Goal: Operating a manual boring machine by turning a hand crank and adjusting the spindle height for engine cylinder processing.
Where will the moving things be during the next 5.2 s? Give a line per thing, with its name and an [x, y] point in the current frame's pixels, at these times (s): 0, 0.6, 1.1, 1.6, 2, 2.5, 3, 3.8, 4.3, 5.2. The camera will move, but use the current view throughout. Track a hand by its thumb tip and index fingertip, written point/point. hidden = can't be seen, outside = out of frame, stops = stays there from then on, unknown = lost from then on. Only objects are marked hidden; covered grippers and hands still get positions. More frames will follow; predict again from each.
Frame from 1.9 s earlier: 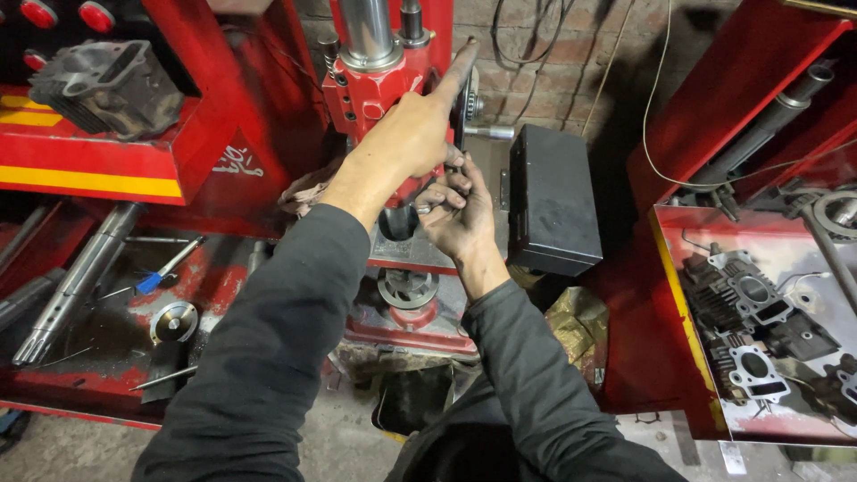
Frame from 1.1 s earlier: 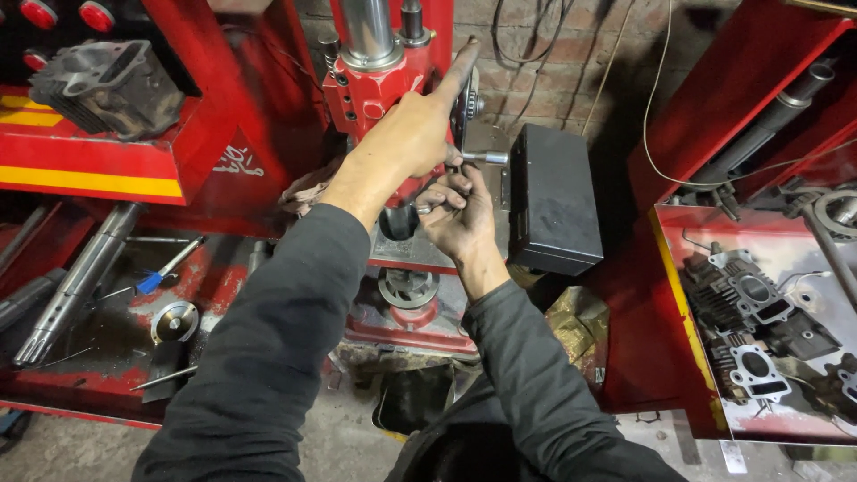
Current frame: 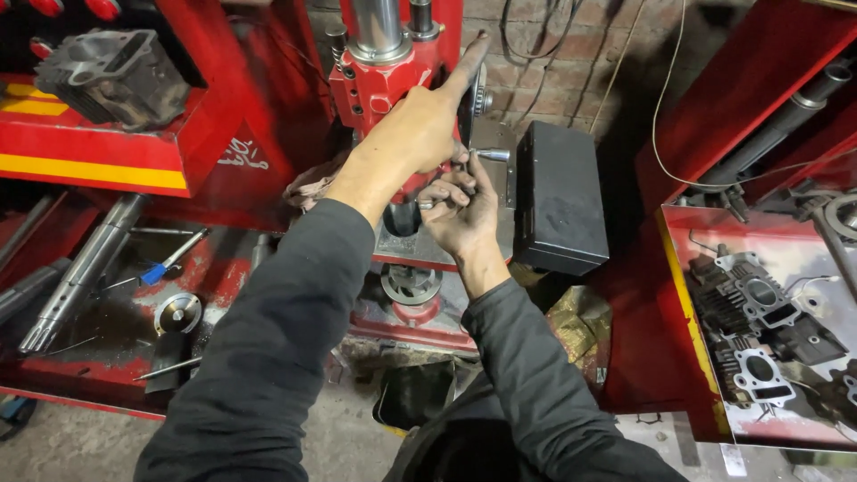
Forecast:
left hand: [435, 146]/[480, 37] [436, 145]/[481, 39] [439, 145]/[482, 37] [445, 148]/[483, 36] [444, 147]/[482, 36] [449, 152]/[481, 36] [445, 147]/[481, 34] [447, 151]/[481, 35] stops

